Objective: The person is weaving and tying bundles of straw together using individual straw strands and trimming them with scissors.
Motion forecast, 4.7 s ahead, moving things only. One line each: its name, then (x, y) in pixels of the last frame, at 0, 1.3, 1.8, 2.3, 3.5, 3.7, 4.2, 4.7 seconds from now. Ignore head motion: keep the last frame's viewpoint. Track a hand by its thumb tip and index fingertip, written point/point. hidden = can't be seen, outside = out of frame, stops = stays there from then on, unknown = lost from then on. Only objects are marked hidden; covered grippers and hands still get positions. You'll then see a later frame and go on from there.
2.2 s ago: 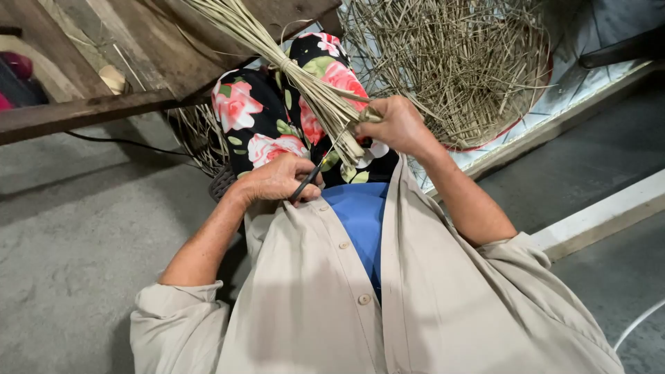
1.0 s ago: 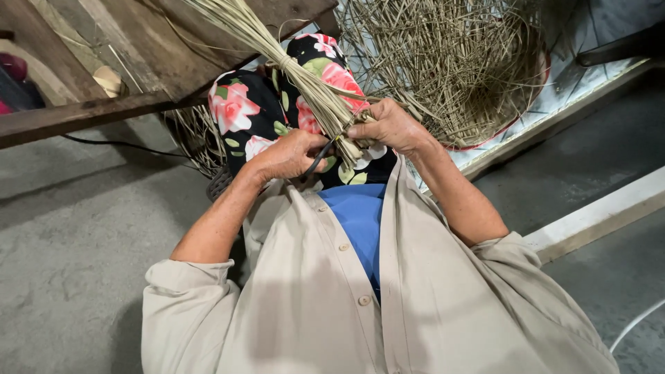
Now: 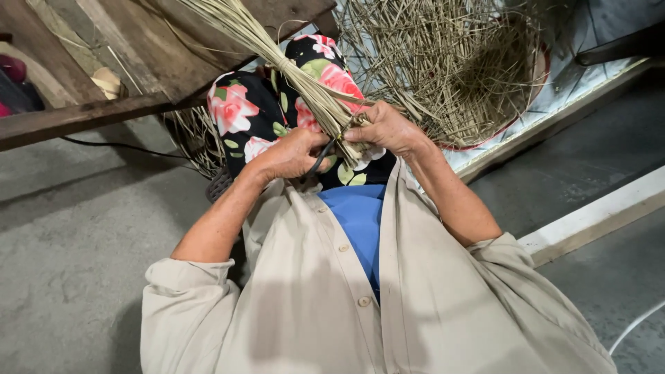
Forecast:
tied straw bundle: (285, 65) (276, 60) (278, 61) (276, 60) (282, 64) (262, 68) stops
black and yellow scissors: (331, 143) (321, 156) (316, 159) (327, 144) (332, 136) (324, 156) (317, 170) (268, 166)
bunch of short straw ends: (359, 121) (405, 64) (369, 109) (372, 105) (369, 120) (388, 114) (351, 108) (232, 103)
left hand: (334, 168)/(323, 160) (313, 187)/(311, 181) (312, 193)/(311, 183) (329, 167)/(325, 157) (339, 167)/(331, 162) (333, 174)/(327, 163) (322, 194)/(328, 181) (282, 187)/(288, 174)
right hand: (336, 145)/(354, 147) (394, 66)/(380, 64) (352, 138)/(355, 127) (351, 127)/(354, 125) (344, 132)/(351, 132) (360, 121)/(361, 115) (338, 106)/(353, 116) (220, 113)/(233, 126)

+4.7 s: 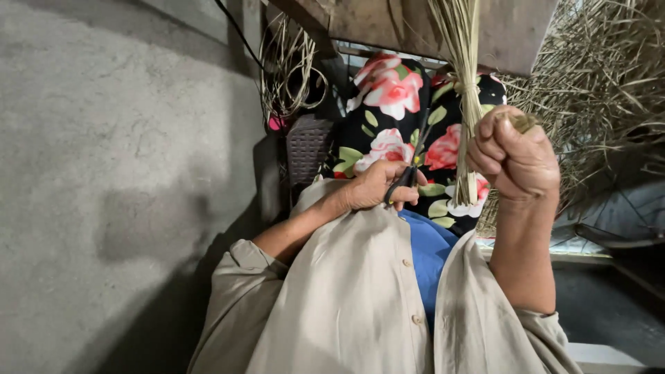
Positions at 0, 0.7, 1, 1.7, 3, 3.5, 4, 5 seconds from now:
tied straw bundle: (469, 89) (469, 89) (469, 89) (469, 89) (474, 72) (460, 82) (465, 81) (478, 81)
black and yellow scissors: (414, 166) (402, 155) (408, 144) (450, 127) (427, 99) (459, 106) (459, 119) (430, 180)
bunch of short straw ends: (522, 124) (572, 113) (568, 146) (505, 145) hidden hidden hidden hidden
left hand: (418, 194)/(422, 184) (410, 183)/(415, 172) (415, 179)/(419, 167) (449, 171)/(453, 153) (443, 136)/(436, 122) (468, 132)/(460, 111) (464, 152)/(457, 137) (413, 206)/(411, 197)
right hand: (499, 121)/(489, 136) (549, 105)/(531, 101) (550, 130)/(550, 131) (495, 134)/(493, 139) (465, 173)/(464, 176) (472, 183)/(486, 169) (451, 182)/(459, 173) (490, 165)/(482, 172)

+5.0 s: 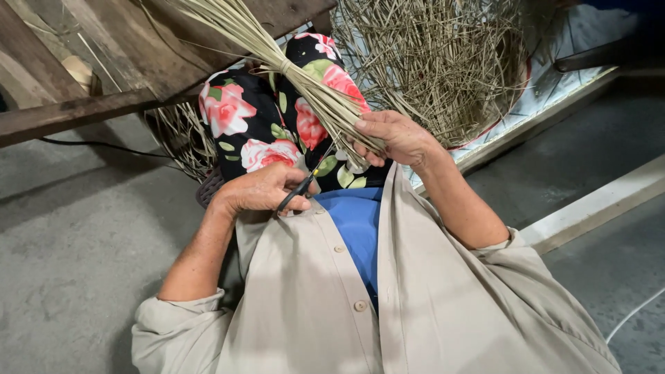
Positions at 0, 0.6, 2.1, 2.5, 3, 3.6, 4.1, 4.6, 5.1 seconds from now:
black and yellow scissors: (314, 173) (321, 162) (329, 152) (337, 144) (336, 145) (339, 144) (328, 156) (299, 161) (279, 107)
bunch of short straw ends: hidden hidden hidden hidden hidden hidden (378, 128) (370, 126) (363, 123)
left hand: (310, 208)/(311, 197) (315, 200)/(311, 191) (325, 174)/(310, 167) (328, 173)/(316, 164) (330, 173)/(318, 163) (335, 174)/(321, 164) (324, 188)/(316, 176) (305, 195)/(303, 186) (311, 142)/(302, 120)
right hand: (353, 125)/(355, 134) (352, 127)/(349, 147) (352, 134)/(351, 147) (353, 134)/(353, 146) (351, 133)/(353, 147) (350, 136)/(354, 149) (377, 129)/(368, 136) (329, 167)/(352, 143) (353, 129)/(357, 140)

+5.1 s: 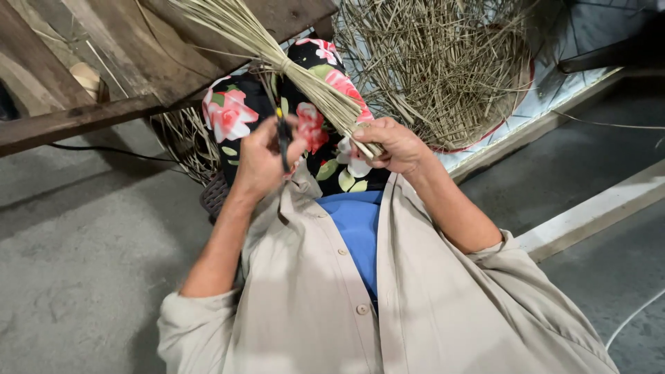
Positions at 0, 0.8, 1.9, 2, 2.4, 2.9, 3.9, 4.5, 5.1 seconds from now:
black and yellow scissors: (279, 114) (354, 72) (329, 166) (331, 164) (338, 153) (342, 154) (343, 152) stops
bunch of short straw ends: (363, 129) (379, 123) (377, 129) stops
left hand: (311, 148)/(302, 127) (346, 93)/(350, 66) (321, 204)/(310, 196) (326, 198)/(313, 188) (330, 182)/(322, 168) (336, 183)/(322, 177) (339, 177)/(331, 173) (341, 175)/(333, 171) (347, 177)/(333, 172)
right hand: (353, 134)/(357, 145) (353, 137)/(390, 139) (360, 139)/(372, 147) (364, 140)/(373, 145) (358, 141)/(359, 149) (356, 139)/(357, 151) (362, 135)/(360, 146) (359, 138)/(359, 149) (358, 139)/(359, 151)

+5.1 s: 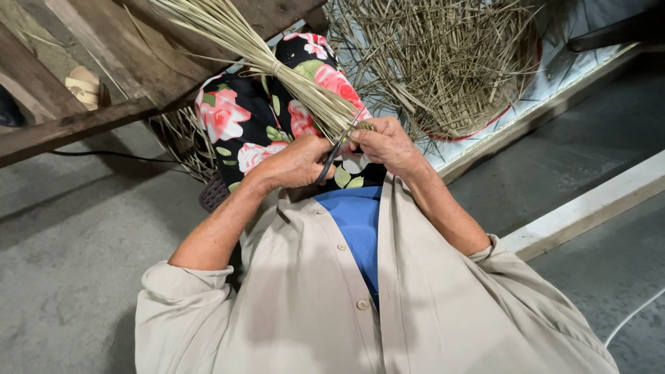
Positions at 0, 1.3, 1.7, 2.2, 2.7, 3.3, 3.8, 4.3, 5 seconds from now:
tied straw bundle: (275, 66) (266, 74) (266, 74) (266, 74) (266, 74) (266, 74) (263, 77) (277, 67) (280, 67)
black and yellow scissors: (339, 144) (329, 153) (323, 181) (299, 133) (264, 119) (300, 134) (218, 171) (187, 183) hidden
bunch of short straw ends: (366, 127) (367, 131) (408, 78) hidden hidden hidden hidden hidden hidden
left hand: (340, 173)/(326, 169) (330, 187)/(322, 183) (327, 212)/(332, 195) (322, 172)/(325, 146) (294, 147)/(293, 132) (301, 165)/(282, 132) (232, 177)/(216, 165) (187, 188)/(185, 185) (200, 163)/(205, 165)
right hand: (350, 135)/(351, 147) (357, 140)/(360, 152) (398, 81)/(394, 83) (394, 64)/(393, 78) (374, 26)/(366, 23) (291, 129)/(286, 129) (258, 117)/(282, 84) (291, 105)/(296, 86) (276, 99)/(278, 89)

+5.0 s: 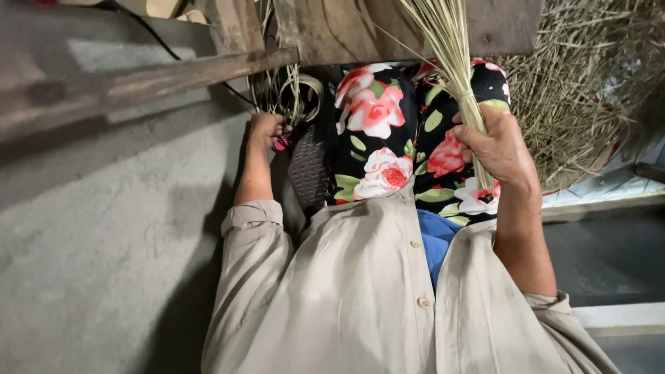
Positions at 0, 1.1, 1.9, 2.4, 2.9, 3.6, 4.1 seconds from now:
tied straw bundle: (465, 98) (474, 86) (458, 149) (404, 113) (605, 138) (626, 81) (433, 61)
left hand: (283, 120)/(285, 123) (285, 91)/(289, 86) (488, 189)/(486, 183) (459, 110)/(452, 120) (550, 174)/(560, 168) (643, 61)/(638, 82) (419, 36)/(417, 60)
right hand: (453, 129)/(455, 118) (467, 123)/(472, 125) (456, 194)/(457, 191) (434, 227)/(432, 195) (593, 164)/(591, 157) outside (630, 155)/(620, 180)

